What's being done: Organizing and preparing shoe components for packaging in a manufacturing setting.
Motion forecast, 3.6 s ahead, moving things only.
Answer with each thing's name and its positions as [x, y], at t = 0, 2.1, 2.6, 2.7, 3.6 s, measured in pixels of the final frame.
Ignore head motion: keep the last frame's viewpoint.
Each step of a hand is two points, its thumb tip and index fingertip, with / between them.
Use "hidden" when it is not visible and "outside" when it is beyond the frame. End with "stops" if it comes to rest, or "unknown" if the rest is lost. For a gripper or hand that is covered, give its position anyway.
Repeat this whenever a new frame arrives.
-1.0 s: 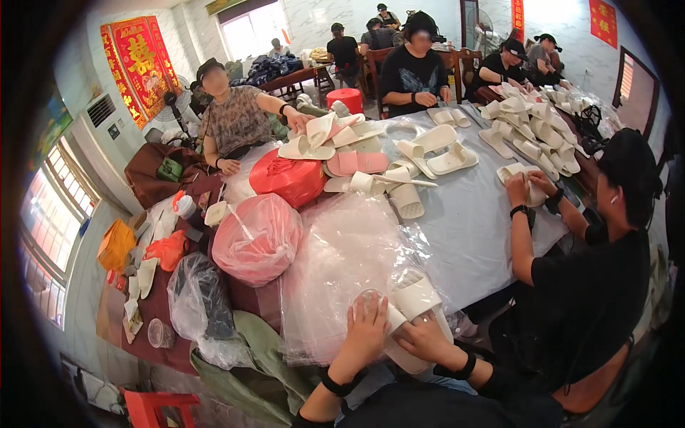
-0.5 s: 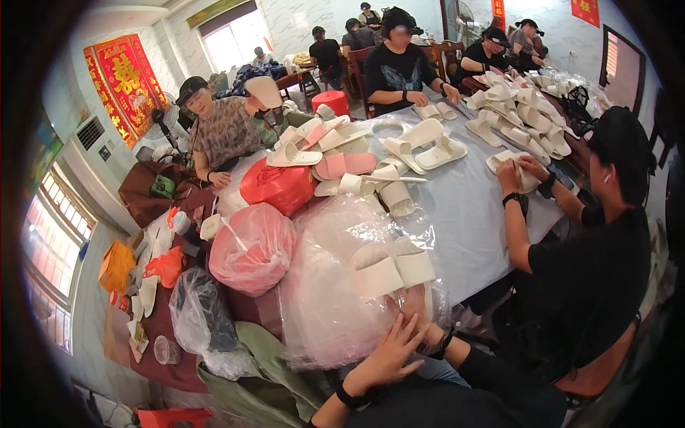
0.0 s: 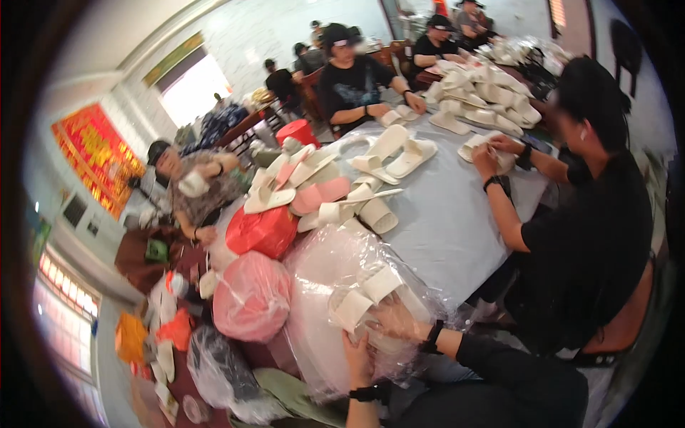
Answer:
left hand: [368, 333]/[347, 324] [373, 339]/[348, 325] [369, 335]/[349, 325] [371, 337]/[357, 326] [372, 341]/[365, 334]
right hand: [371, 324]/[368, 303] [372, 324]/[367, 307] [395, 337]/[381, 320] [391, 336]/[376, 320] [406, 321]/[398, 303]

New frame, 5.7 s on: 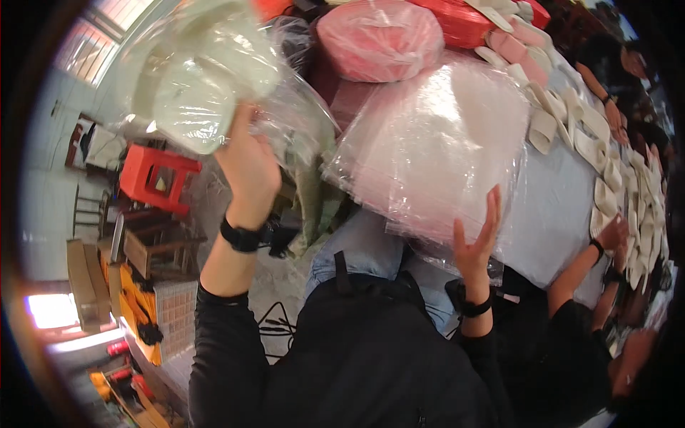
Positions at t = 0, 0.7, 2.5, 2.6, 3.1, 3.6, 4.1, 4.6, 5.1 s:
pair of white slippers: [203, 75] [283, 193] hidden hidden hidden hidden hidden hidden hidden
clear plastic bag: [214, 80] [287, 199] hidden hidden hidden hidden hidden hidden hidden
pair of white slippers: hidden hidden [617, 193] [617, 193] [617, 193] [617, 193] [617, 193] [617, 193] [595, 194]
left hand: [257, 115]/[258, 104] [296, 213]/[295, 207] [435, 277]/[405, 280] [436, 278]/[406, 282] [439, 274]/[405, 280] [432, 265]/[402, 275] [440, 236]/[420, 254] [422, 206]/[430, 179] [419, 206]/[428, 179]
right hand: [467, 223]/[498, 195] [459, 211]/[484, 186] [419, 266]/[432, 244] [419, 265]/[433, 243] [422, 264]/[430, 243] [419, 256]/[424, 241] [434, 235]/[437, 224] [548, 200]/[561, 197] [541, 180]/[559, 187]

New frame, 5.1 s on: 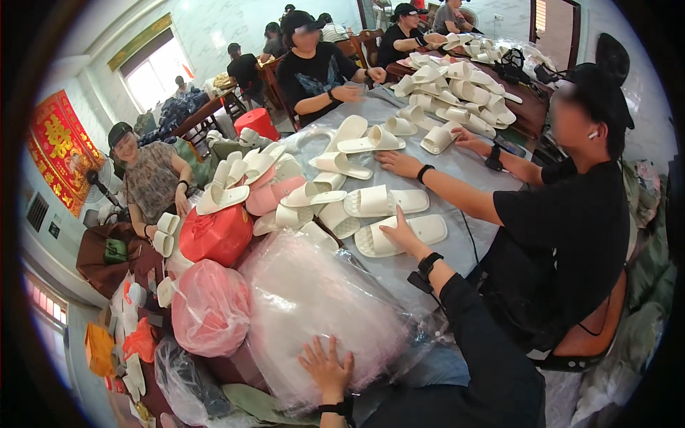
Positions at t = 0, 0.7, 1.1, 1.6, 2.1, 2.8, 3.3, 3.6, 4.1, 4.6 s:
pair of white slippers: [394, 218] [401, 243] [425, 284] [372, 367] [351, 343] [390, 399] [388, 396] [367, 398] [339, 399] [369, 343]
left hand: [350, 355]/[332, 338] [348, 354]/[330, 337] [345, 352]/[328, 336] [347, 367]/[340, 355] [353, 370]/[340, 355] [352, 349]/[346, 330] [350, 342]/[341, 323] [360, 343]/[352, 323] [373, 345]/[365, 323] [388, 348]/[382, 325]
right hand: [382, 229]/[397, 207] [374, 246]/[375, 242] [391, 263]/[401, 268] [384, 314]/[395, 319] [362, 314]/[355, 310] [420, 339]/[417, 348] [416, 332]/[411, 342] [415, 327]/[399, 326] [408, 336]/[386, 321] [404, 349]/[393, 338]

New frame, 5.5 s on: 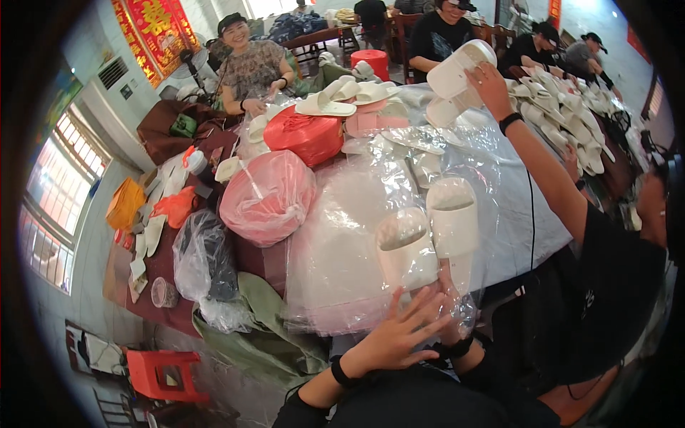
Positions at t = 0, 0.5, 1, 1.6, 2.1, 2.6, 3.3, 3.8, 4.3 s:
pair of white slippers: [430, 238] [411, 241] [391, 261] [385, 257] [381, 255] [381, 257] [383, 253] stops
clear plastic bag: [423, 230] [407, 236] [391, 262] [383, 258] [380, 255] stops
left hand: [435, 350]/[452, 317] [392, 292]/[381, 272] [390, 311]/[396, 307] [368, 293]/[379, 292] [370, 294]/[381, 293] [366, 309]/[380, 307] [377, 305]/[397, 307] [388, 310]/[401, 311] [377, 297]/[398, 300]
right hand: [447, 270]/[437, 249] [425, 257]/[406, 246] [405, 262]/[384, 252] [394, 313]/[386, 294] [401, 341]/[396, 324] [435, 303]/[441, 282] [406, 316]/[417, 284] [394, 324]/[411, 290] [396, 320]/[403, 289]

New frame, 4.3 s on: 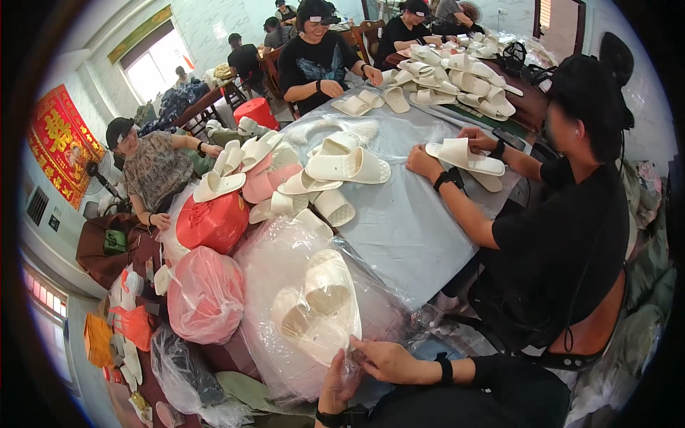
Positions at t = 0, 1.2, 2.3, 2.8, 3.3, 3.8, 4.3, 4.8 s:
pair of white slippers: [319, 307] [306, 316] outside [280, 417] hidden hidden hidden hidden
clear plastic bag: [319, 307] [303, 313] outside [275, 418] outside hidden hidden hidden
left hand: [337, 349]/[359, 340] [368, 362]/[365, 350] outside [261, 421]/[264, 417] [257, 425]/[256, 424] outside outside [307, 367]/[298, 355]
right hand: [363, 362]/[353, 335] [355, 352]/[340, 335] [345, 339]/[333, 321] [345, 338]/[333, 320] [347, 337]/[333, 319] [347, 336]/[334, 317] [335, 343]/[325, 321] [332, 348]/[322, 325]

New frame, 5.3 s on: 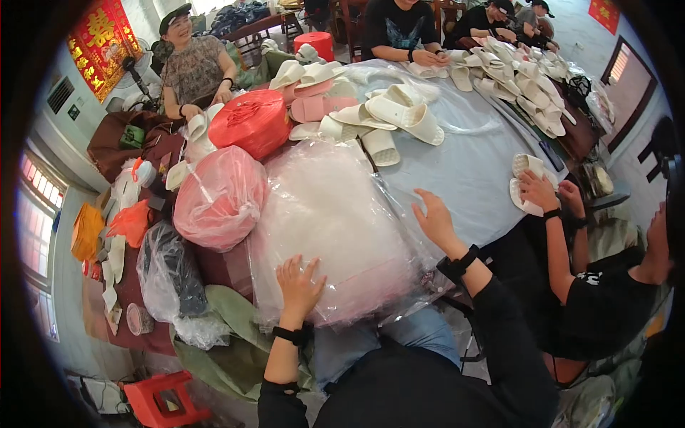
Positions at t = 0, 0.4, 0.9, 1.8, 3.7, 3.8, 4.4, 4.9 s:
white slipper: [380, 147] [380, 147] [380, 147] [380, 147] [446, 234] [447, 234] [409, 217] [417, 211]
right hand: [413, 207]/[418, 191] [437, 180]/[443, 170] [396, 178]/[399, 168] [401, 167]/[391, 163] [486, 222]/[477, 219] [486, 223]/[477, 220] [430, 214]/[438, 191] [422, 228]/[424, 196]

